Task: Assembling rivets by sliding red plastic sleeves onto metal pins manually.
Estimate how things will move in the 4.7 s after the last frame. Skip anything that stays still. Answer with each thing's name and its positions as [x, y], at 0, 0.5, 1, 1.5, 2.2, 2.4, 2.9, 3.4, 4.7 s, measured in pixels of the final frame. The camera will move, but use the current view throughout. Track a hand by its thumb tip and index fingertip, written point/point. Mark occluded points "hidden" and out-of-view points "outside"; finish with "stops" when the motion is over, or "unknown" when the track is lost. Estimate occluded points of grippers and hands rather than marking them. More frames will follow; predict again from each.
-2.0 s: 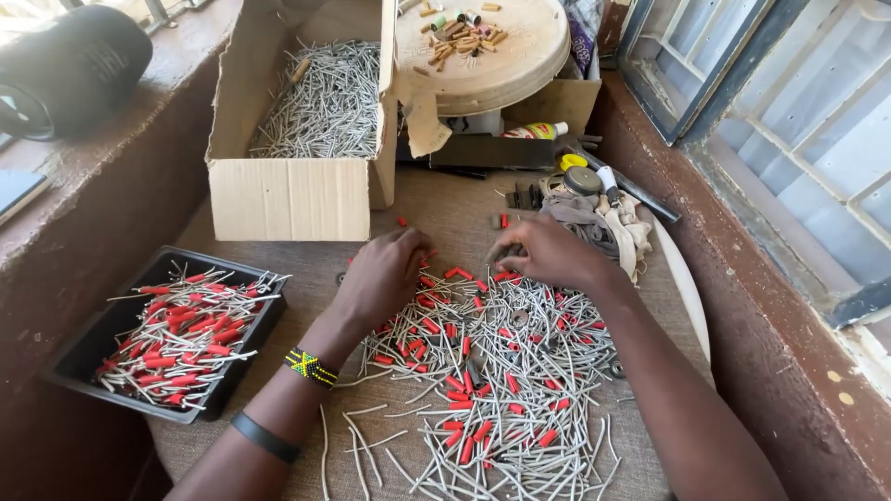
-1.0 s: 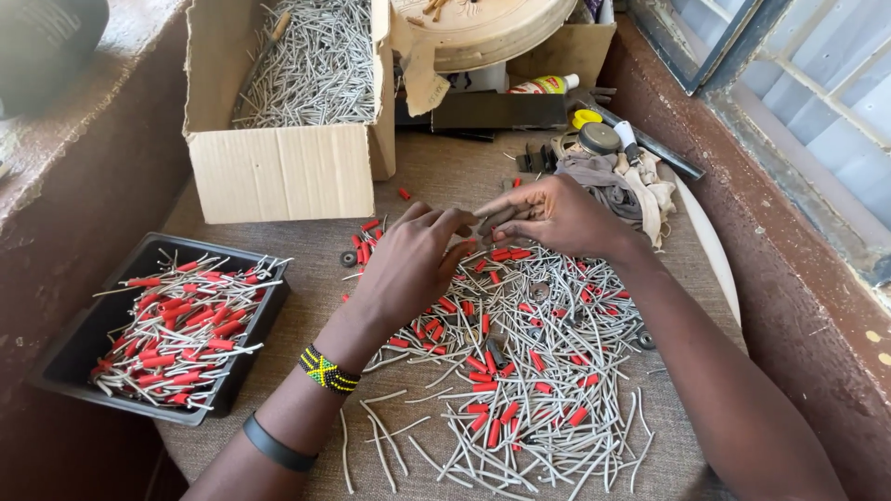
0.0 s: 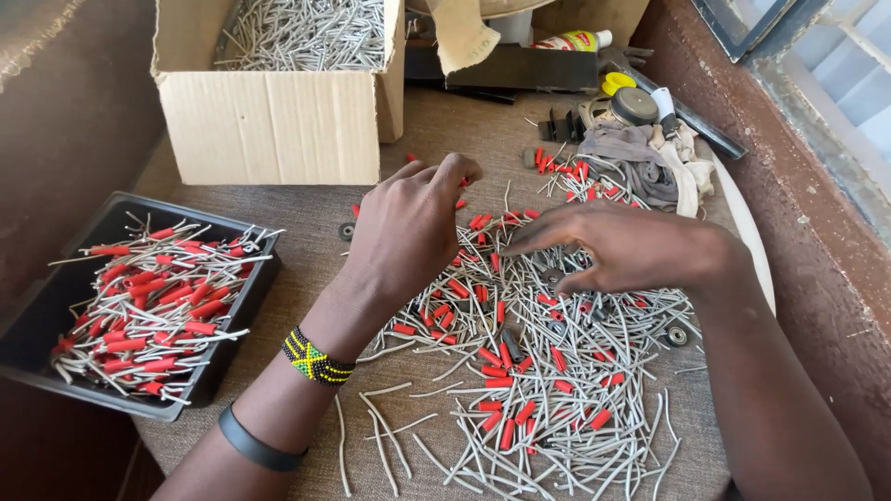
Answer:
red plastic sleeve: [462, 182] [466, 192] [467, 193] [474, 205] [473, 206] [473, 207] [472, 208] [489, 213] [493, 175]
grey metal pin: hidden hidden hidden hidden hidden [536, 264] [528, 217] [527, 195] [520, 175]
left hand: [432, 210]/[467, 178] [450, 202]/[466, 190] [451, 204]/[472, 194] [438, 236]/[477, 201] [450, 227]/[476, 210] [450, 225]/[472, 206] [462, 214]/[474, 207] [498, 224]/[487, 207] [496, 181]/[493, 171]
right hand: [548, 301]/[501, 256] [539, 288]/[527, 270] [564, 274]/[548, 263] [608, 334]/[540, 264] [563, 322]/[524, 296] [543, 278]/[523, 266] [533, 233]/[513, 232] [547, 213]/[528, 190] [508, 188]/[512, 154]

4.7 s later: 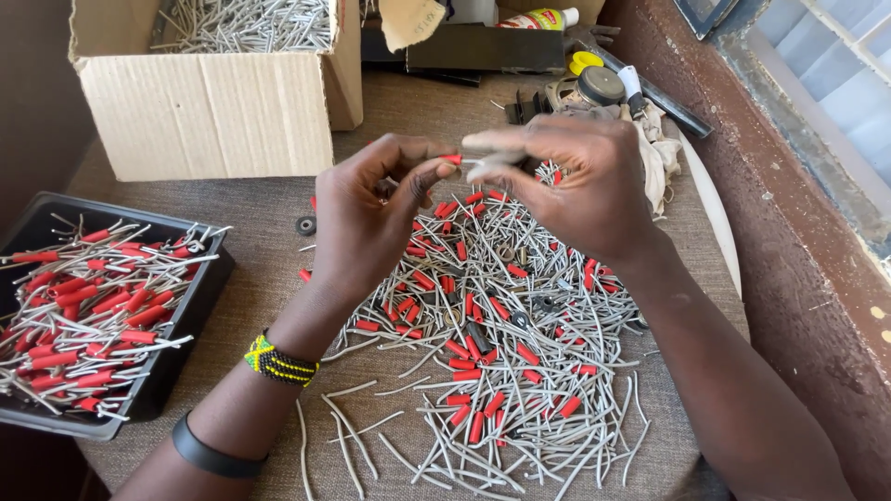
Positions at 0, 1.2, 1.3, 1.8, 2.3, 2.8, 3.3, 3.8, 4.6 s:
red plastic sleeve: [450, 161] [446, 160] [446, 160] [449, 165] [450, 169] [446, 163] [446, 160] [439, 156] [425, 149]
grey metal pin: [476, 160] [470, 161] [470, 161] [471, 167] [472, 170] [475, 153] [467, 152] [462, 146] [454, 137]
grey metal pin: hidden hidden hidden hidden hidden [472, 179] [470, 160] [475, 171] [448, 155]
left hand: [453, 168]/[450, 157] [439, 160]/[439, 171] [439, 160]/[439, 171] [438, 167]/[436, 173] [440, 168]/[441, 172] [443, 167]/[447, 165] [440, 160]/[448, 163] [444, 172]/[451, 176] [430, 150]/[437, 142]
right hand: [465, 175]/[467, 138] [500, 237]/[504, 228] [498, 259]/[508, 250] [507, 247]/[498, 233] [503, 274]/[490, 266] [486, 181]/[485, 154] [478, 158]/[487, 147] [480, 168]/[461, 159] [484, 286]/[474, 283]

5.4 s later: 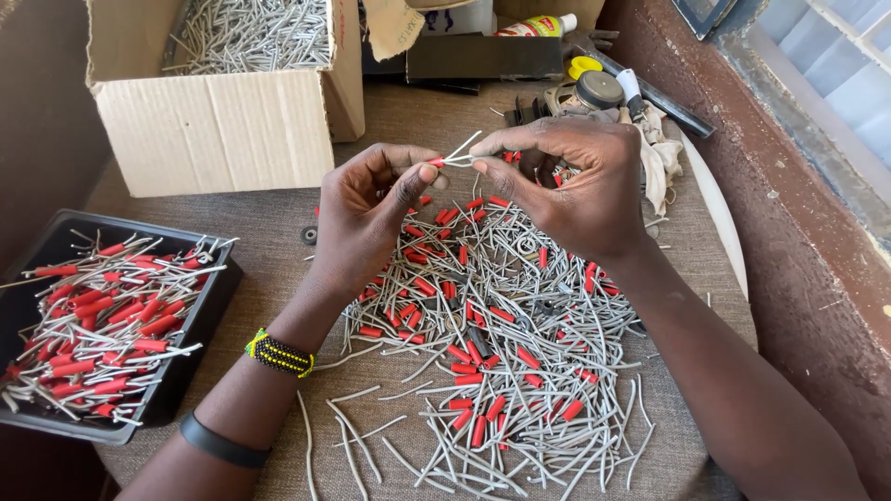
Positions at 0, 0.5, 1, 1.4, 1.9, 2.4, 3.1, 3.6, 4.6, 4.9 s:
red plastic sleeve: [436, 164] [437, 164] [434, 157] [439, 165] [439, 166] [421, 151] [441, 181] hidden hidden hidden
grey metal pin: [464, 145] [464, 143] [458, 142] [455, 159] [457, 162] [446, 135] [454, 177] hidden hidden hidden
grey metal pin: [458, 164] [458, 162] [454, 161] [457, 173] [457, 172] [450, 151] [455, 186] hidden hidden hidden
grey metal pin: [465, 157] [462, 157] [455, 153] [451, 162] [460, 163] [450, 138] [456, 178] hidden hidden hidden
left hand: [440, 169]/[444, 158] [447, 171]/[445, 160] [430, 168]/[438, 155] [438, 172]/[442, 167] [437, 173]/[442, 162] [422, 154]/[424, 138] [448, 187]/[451, 186] [437, 202]/[457, 202] [107, 249]/[127, 249] [211, 235]/[282, 212]
right hand: [480, 153]/[477, 142] [481, 149]/[476, 146] [473, 147]/[471, 140] [469, 149]/[468, 142] [469, 151]/[466, 145] [478, 139]/[477, 95] [451, 168]/[458, 174] [450, 181]/[448, 199] [472, 184]/[465, 180] [488, 269]/[476, 255]

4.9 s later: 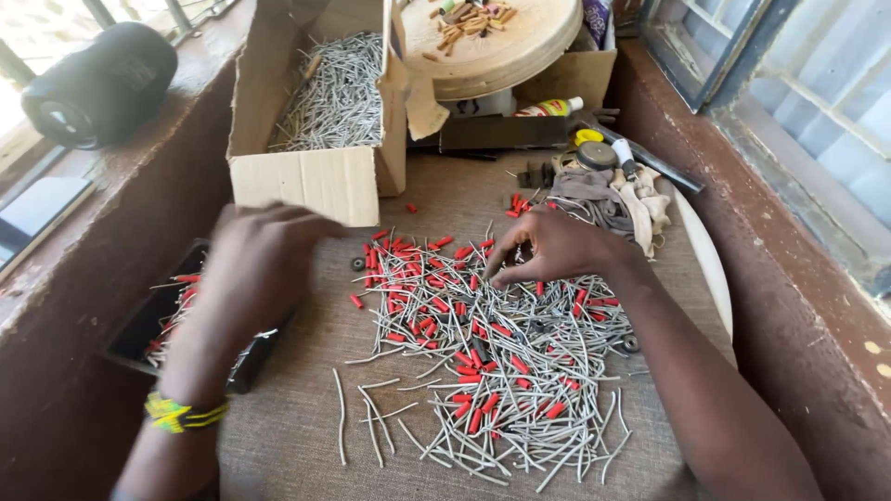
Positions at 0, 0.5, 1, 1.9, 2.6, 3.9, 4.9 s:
red plastic sleeve: hidden hidden hidden [449, 285] [452, 280] [453, 237] [458, 245]
left hand: [297, 252]/[344, 239] [435, 259]/[456, 262] [436, 285]/[449, 293] [443, 288]/[444, 279] [444, 287]/[439, 282] [447, 239]/[441, 236] [452, 246]/[443, 242]
right hand: [495, 290]/[487, 280] [512, 339]/[523, 312] [512, 314]/[500, 283] [504, 326]/[497, 308] [514, 346]/[527, 302] [491, 282]/[473, 276] [502, 289]/[475, 275]

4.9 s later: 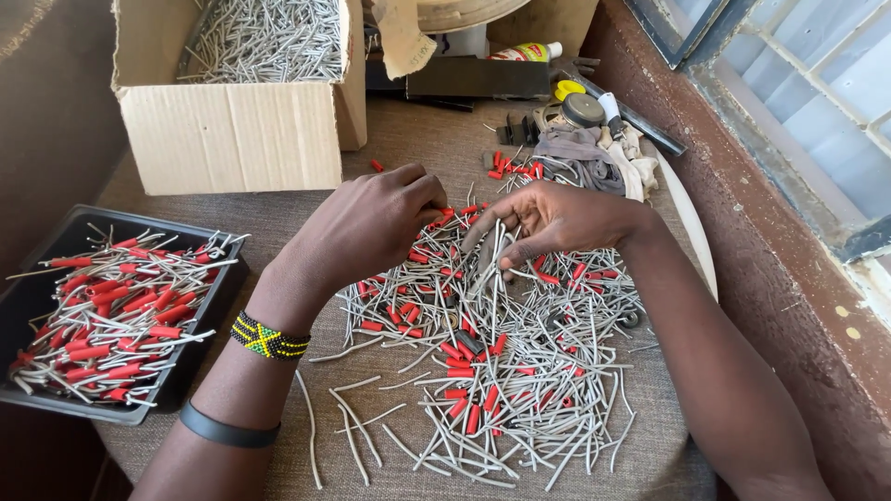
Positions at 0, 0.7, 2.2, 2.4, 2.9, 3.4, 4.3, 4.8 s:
red plastic sleeve: [447, 213] [447, 212] [433, 207] [433, 207] [436, 210] [439, 181] [442, 167] [443, 172]
grey metal pin: hidden hidden hidden hidden [465, 218] [469, 167] [458, 162] [459, 166]
left hand: [441, 214]/[428, 209] [441, 214]/[431, 209] [426, 204]/[417, 202] [428, 208]/[416, 205] [433, 211]/[422, 205] [434, 188]/[432, 182] [437, 170]/[439, 166] [435, 177]/[437, 171]
right hand: [502, 265]/[466, 248] [492, 234]/[464, 212] [470, 259]/[451, 246] [464, 266]/[453, 262] [485, 208]/[479, 201] [494, 152]/[493, 152] [476, 189]/[471, 181] [451, 270]/[451, 253]

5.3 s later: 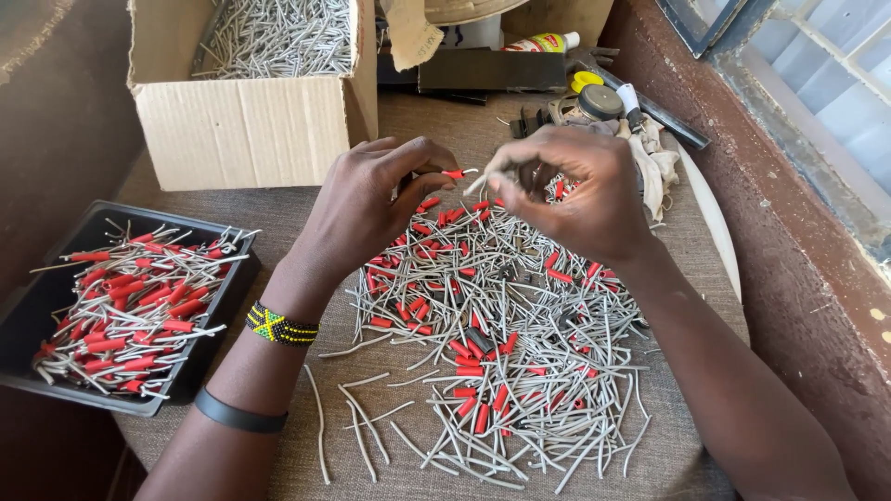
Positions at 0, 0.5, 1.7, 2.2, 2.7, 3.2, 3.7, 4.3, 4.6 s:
red plastic sleeve: [454, 174] [458, 169] [461, 170] [457, 176] [456, 176] [458, 176] [239, 188] hidden hidden
grey metal pin: [475, 185] [482, 165] [481, 163] [477, 170] [474, 168] [474, 170] hidden hidden hidden
left hand: [453, 175]/[456, 164] [455, 176]/[459, 168] [458, 176]/[464, 172] [455, 185]/[450, 181] [455, 185]/[455, 178] [455, 183]/[455, 179] [250, 196]/[236, 193] [96, 231]/[127, 239] [375, 198]/[405, 200]
right hand: [495, 183]/[493, 168] [504, 158]/[498, 153] [497, 155]/[486, 159] [487, 165]/[481, 164] [481, 164]/[477, 157] [478, 165]/[476, 169] [500, 153]/[484, 132] [476, 188]/[466, 190] [484, 213]/[475, 192]

